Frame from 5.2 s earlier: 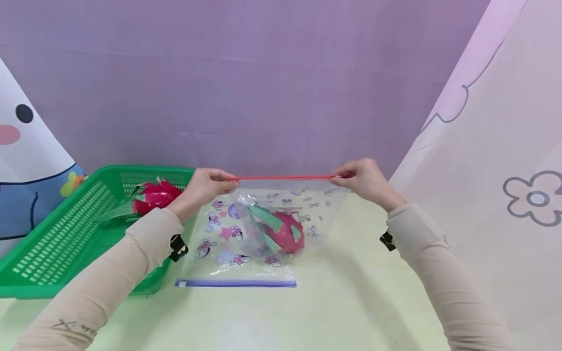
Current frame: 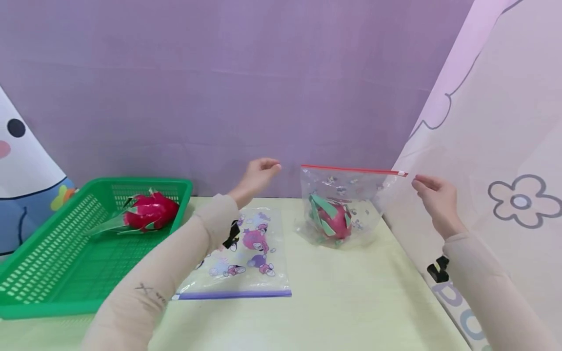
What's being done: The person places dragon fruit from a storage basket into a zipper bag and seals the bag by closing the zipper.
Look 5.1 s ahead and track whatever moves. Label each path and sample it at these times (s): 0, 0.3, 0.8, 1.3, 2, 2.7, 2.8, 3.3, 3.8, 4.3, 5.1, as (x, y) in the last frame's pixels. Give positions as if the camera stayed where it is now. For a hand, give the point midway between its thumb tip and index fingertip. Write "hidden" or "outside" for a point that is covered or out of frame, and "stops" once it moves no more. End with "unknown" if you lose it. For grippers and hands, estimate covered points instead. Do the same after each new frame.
left hand: (280, 164) (270, 182) (242, 222) (225, 257) (219, 275) (215, 285) (215, 285) (214, 287) (218, 303) (229, 282) (226, 255)
right hand: (413, 177) (394, 190) (341, 213) (276, 247) (230, 288) (228, 299) (229, 299) (230, 294) (236, 285) (238, 272) (247, 241)

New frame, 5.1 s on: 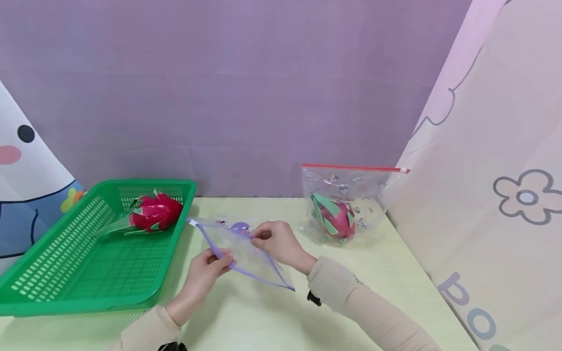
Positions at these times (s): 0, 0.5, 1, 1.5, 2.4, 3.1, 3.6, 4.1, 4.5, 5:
purple-zipper cartoon-print bag: (243, 251) (248, 236) (252, 224) (255, 233) stops
left hand: (229, 255) (211, 247) (209, 248) (218, 247) (228, 253) (160, 225) (140, 225) (143, 233) (145, 226) (155, 218)
right hand: (248, 241) (278, 209) (291, 195) (284, 203) (268, 212) stops

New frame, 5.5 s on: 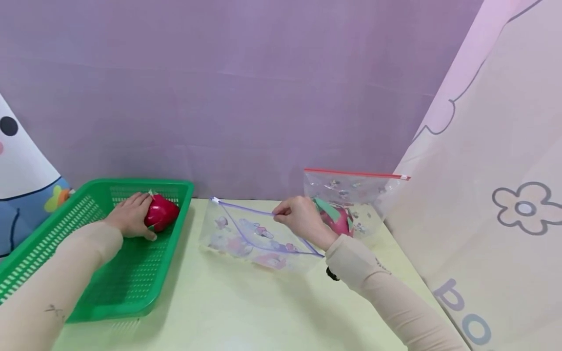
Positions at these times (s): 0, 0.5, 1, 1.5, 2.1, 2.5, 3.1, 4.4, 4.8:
purple-zipper cartoon-print bag: (256, 235) (255, 236) (256, 235) (257, 233) (256, 234) (255, 235) (255, 239) (256, 241) (265, 252)
red dragon fruit with green leaves: (157, 213) (158, 212) (157, 212) (155, 213) (155, 213) (155, 214) (148, 209) (191, 215) (238, 227)
left hand: (152, 218) (152, 217) (150, 216) (147, 216) (145, 217) (145, 216) (136, 214) (179, 223) (223, 236)
right hand: (271, 217) (269, 218) (271, 218) (273, 218) (271, 217) (269, 217) (270, 221) (265, 223) (260, 225)

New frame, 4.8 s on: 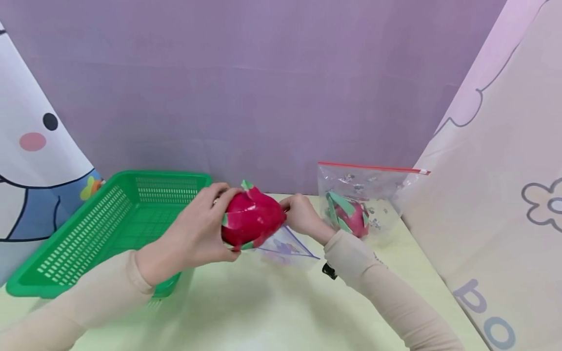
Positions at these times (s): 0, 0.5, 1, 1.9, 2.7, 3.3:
red dragon fruit with green leaves: (250, 218) (257, 241) (258, 243) (266, 248) (264, 245) (275, 244)
left hand: (237, 226) (245, 246) (250, 247) (259, 252) (238, 227) (245, 228)
right hand: (273, 217) (271, 210) (263, 212) (263, 205) (266, 199) (273, 195)

